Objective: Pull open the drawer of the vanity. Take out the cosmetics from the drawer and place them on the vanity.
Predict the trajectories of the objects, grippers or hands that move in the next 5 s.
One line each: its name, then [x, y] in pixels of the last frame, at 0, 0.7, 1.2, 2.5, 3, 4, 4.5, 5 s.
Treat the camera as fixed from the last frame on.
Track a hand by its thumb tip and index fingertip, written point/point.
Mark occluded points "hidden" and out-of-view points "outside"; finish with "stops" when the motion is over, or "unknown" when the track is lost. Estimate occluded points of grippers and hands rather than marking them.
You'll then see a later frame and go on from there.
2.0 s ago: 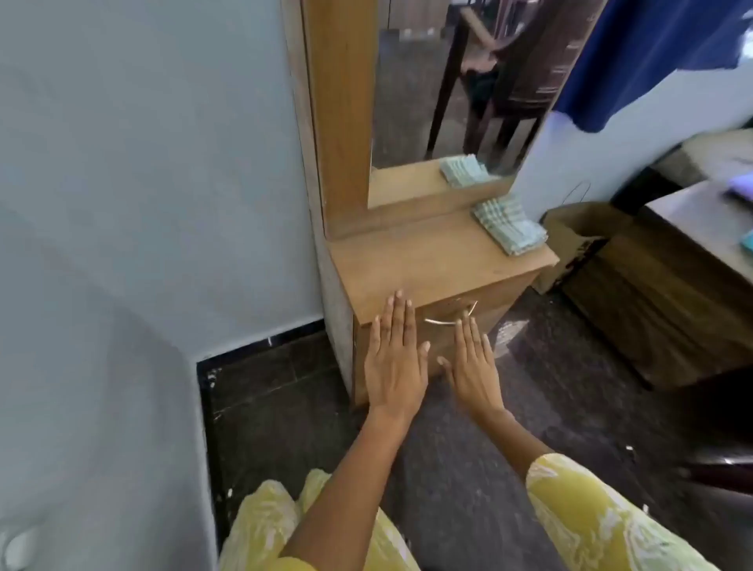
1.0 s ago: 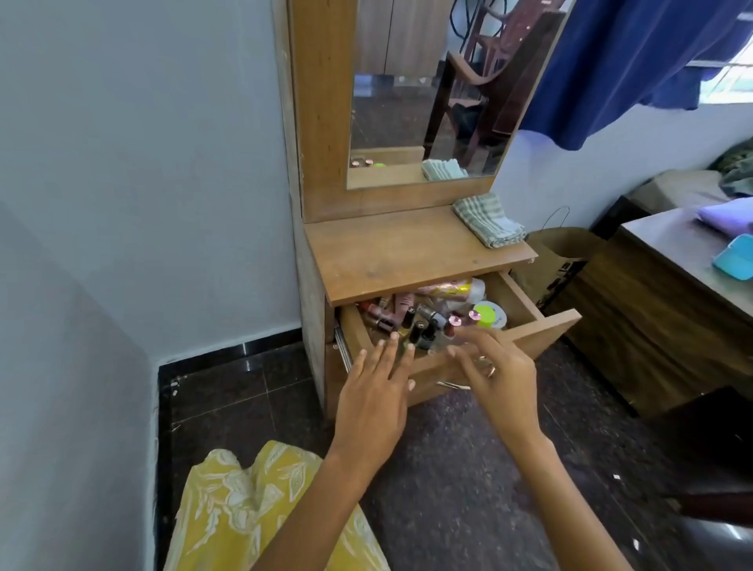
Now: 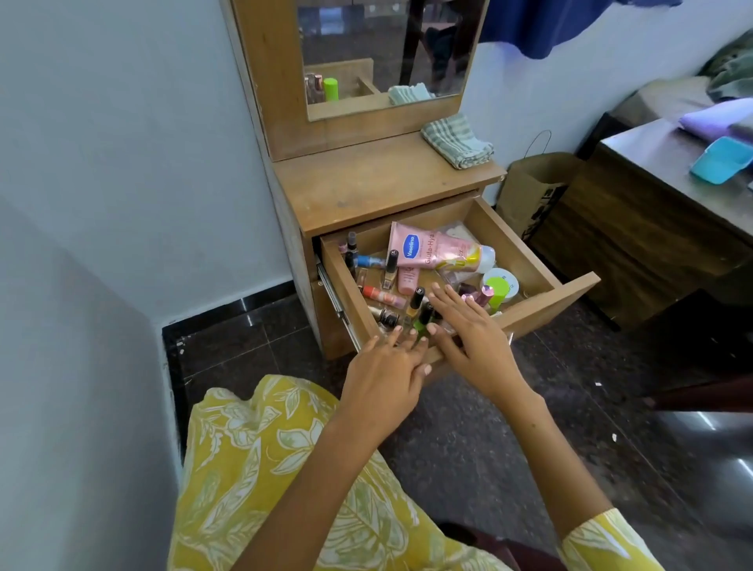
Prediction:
pink Vaseline lotion tube: [438, 251] [426, 245] [428, 218] [304, 110] stops
pink bottle with white cap: [408, 280] [408, 280] [408, 280] [408, 280] [408, 280] [409, 262] [374, 163] [341, 125]
left hand: [426, 354]/[427, 322] [396, 273]/[393, 256] [396, 259]/[390, 235] [339, 205]/[332, 185] [344, 239]/[328, 202] [342, 245]/[328, 202] stops
right hand: [430, 324]/[428, 289] [437, 251]/[440, 238] [436, 236]/[443, 221] [375, 197]/[371, 188] [389, 259]/[387, 250] [400, 273]/[417, 268] [370, 193]/[383, 174] [339, 155]/[348, 147]

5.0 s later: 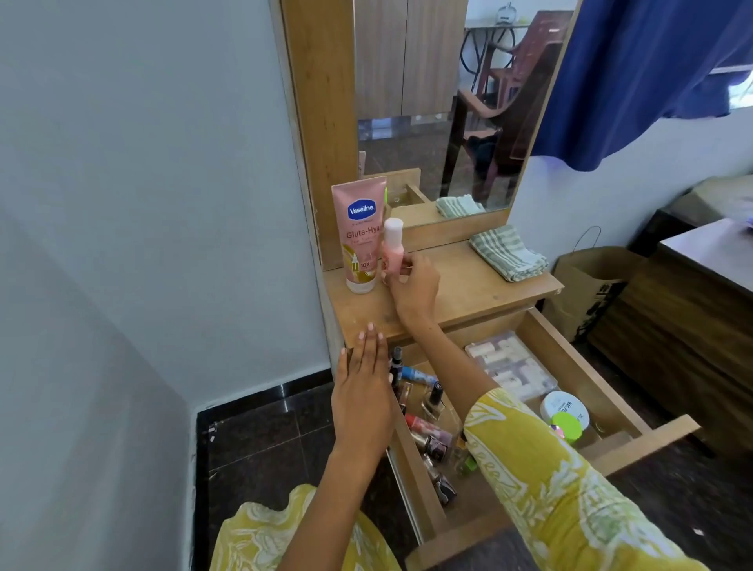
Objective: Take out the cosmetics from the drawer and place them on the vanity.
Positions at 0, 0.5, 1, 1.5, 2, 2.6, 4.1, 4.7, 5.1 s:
pink perfume bottle with rose-gold cap: [552, 454] [552, 454] [552, 454] [547, 449] [505, 350] [415, 263] [411, 258] stops
clear perfume bottle with rose-gold cap: [517, 460] [517, 460] [517, 460] [517, 460] [517, 460] hidden [492, 353] [434, 261] [427, 254]
right hand: [389, 270]/[398, 263] [458, 374]/[458, 370] [528, 430]/[532, 427] [540, 451]/[518, 434] [509, 354]/[496, 326] [415, 257]/[419, 225] [489, 361]/[502, 347] [431, 266]/[439, 250] [446, 285]/[447, 261]

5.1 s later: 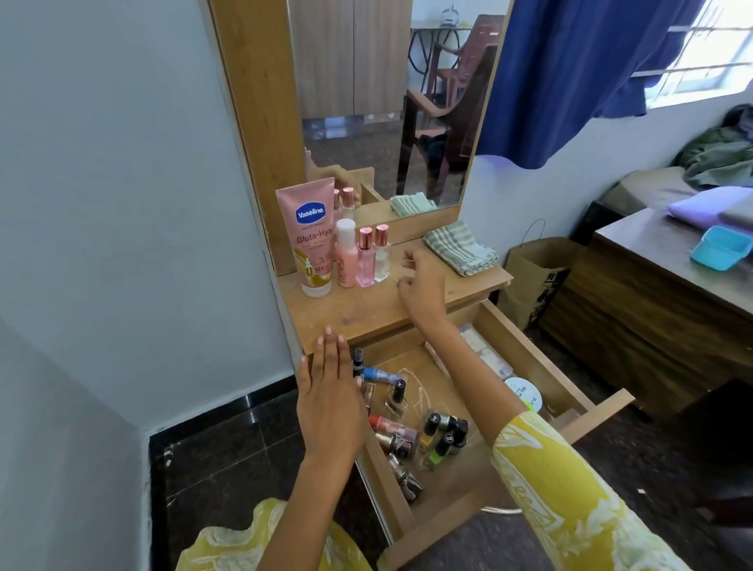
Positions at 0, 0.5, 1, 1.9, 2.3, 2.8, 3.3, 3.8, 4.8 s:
lime green bottle: [519, 423] [513, 422] [457, 325] [400, 251] stops
beige nail polish with black cap: [397, 397] [397, 397] [397, 397] [397, 397] [397, 397] [396, 395] [354, 316] [319, 298] [319, 298]
yellow nail polish with black cap: [428, 431] [428, 431] [428, 431] [428, 431] [428, 431] [428, 431] [428, 431] [428, 431] [382, 339]
left hand: [356, 367]/[334, 327] [374, 360]/[357, 318] [374, 361]/[356, 319] [370, 360]/[352, 320] [355, 367]/[335, 327] [336, 378]/[323, 337] stops
right hand: [403, 282]/[402, 258] [504, 430]/[498, 398] [442, 323]/[458, 281] [397, 264]/[411, 248] [418, 302]/[412, 284] [397, 390]/[389, 374] [355, 307]/[355, 289] [321, 303]/[326, 275] [385, 333]/[387, 320]

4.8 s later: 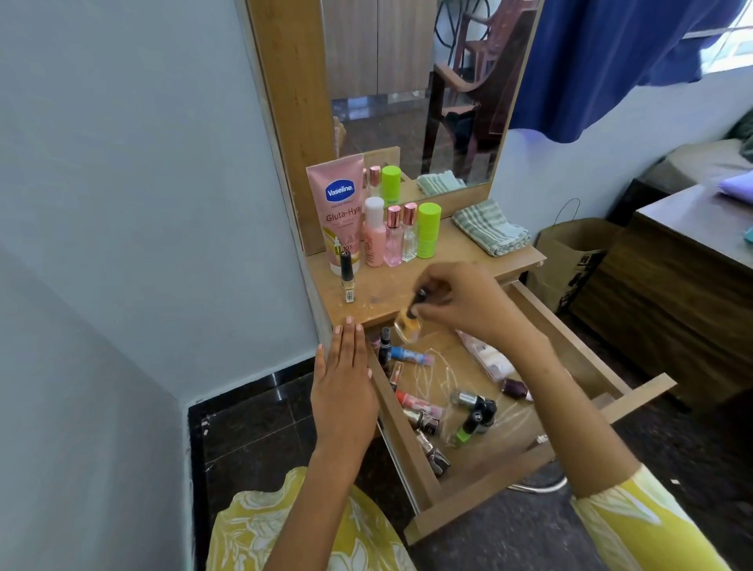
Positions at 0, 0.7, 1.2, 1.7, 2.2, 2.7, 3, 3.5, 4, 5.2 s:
yellow nail polish with black cap: [411, 318] [363, 272] stops
green nail polish with black cap: [468, 427] [468, 427] [463, 423] [390, 285] [380, 268] stops
dark nail polish with white label: [486, 416] [486, 416] [486, 416] [486, 416] [486, 416] [481, 417] [449, 380] [402, 273] [396, 267] [396, 267]
silver nail polish with black cap: [467, 400] [467, 400] [467, 400] [467, 400] [467, 400] [467, 400] [467, 400] [467, 400] [467, 400] [416, 264]
left hand: [364, 355]/[350, 316] [375, 351]/[352, 313] [379, 350]/[356, 311] [375, 351]/[353, 313] [374, 351]/[353, 314] [377, 350]/[356, 311] [372, 353]/[354, 312] stops
right hand: [414, 312]/[416, 299] [399, 303]/[393, 291] [468, 412]/[454, 406] [390, 269]/[398, 270] [382, 261]/[396, 263] [479, 412]/[471, 398] [448, 365]/[444, 361] [394, 253]/[394, 242] [434, 328]/[437, 324] [414, 275]/[419, 269]

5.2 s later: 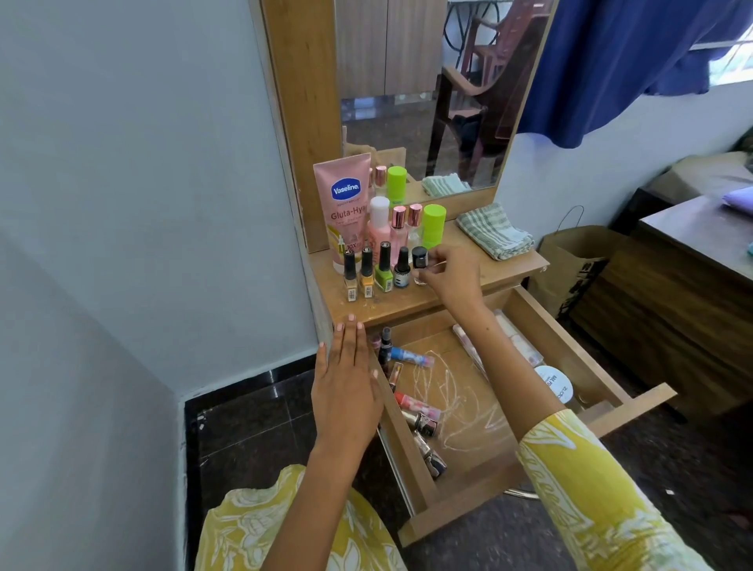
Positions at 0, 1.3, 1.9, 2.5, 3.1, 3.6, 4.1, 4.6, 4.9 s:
gold glitter nail polish with black cap: [419, 424] [415, 406] [428, 385] [383, 289] [364, 295] stops
rose glitter nail polish with black cap: [433, 463] [433, 463] [433, 463] [433, 463] [433, 463] [433, 463] [427, 388] [384, 284] [383, 286]
right hand: [417, 276]/[422, 270] [422, 407]/[425, 397] [425, 391]/[427, 381] [376, 297]/[384, 281] [416, 375]/[408, 367] [429, 412]/[429, 394] [415, 394]/[429, 386] [380, 290]/[384, 286] [379, 295]/[390, 292]

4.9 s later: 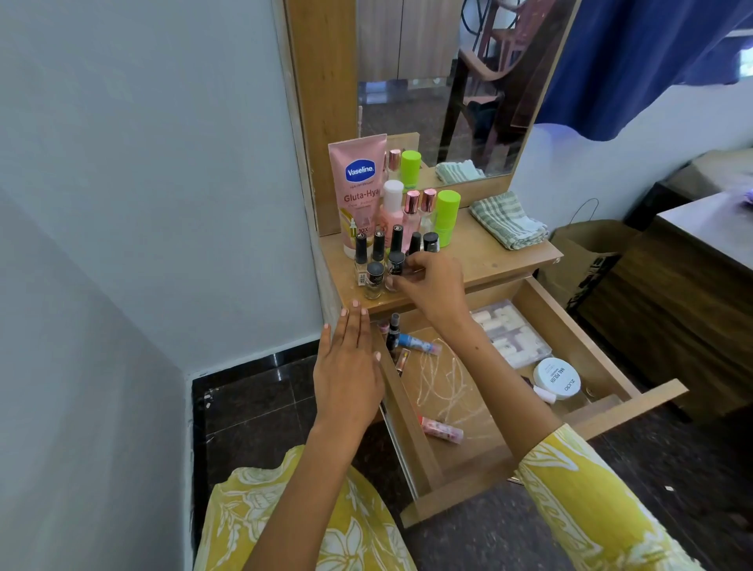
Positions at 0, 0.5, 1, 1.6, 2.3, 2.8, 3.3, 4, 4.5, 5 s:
maroon nail polish with white cap: [539, 391] [539, 391] [525, 391] [514, 391] [425, 272] [410, 267] stops
peach lip gloss with black cap: [401, 361] [402, 361] [435, 387] [437, 388] [437, 388] [437, 388] [439, 363] [430, 266] stops
pink lip balm with coral end: [441, 430] [441, 430] [441, 430] [441, 430] [441, 430] [441, 430] [441, 430] [441, 430] [441, 430] [436, 415]
right hand: [389, 280]/[400, 278] [423, 376]/[404, 359] [449, 387]/[434, 390] [516, 382]/[511, 377] [416, 285]/[432, 262] [421, 299]/[432, 285] [424, 364]/[438, 360] [425, 269]/[432, 261] [433, 288]/[439, 273] [426, 413]/[437, 404]

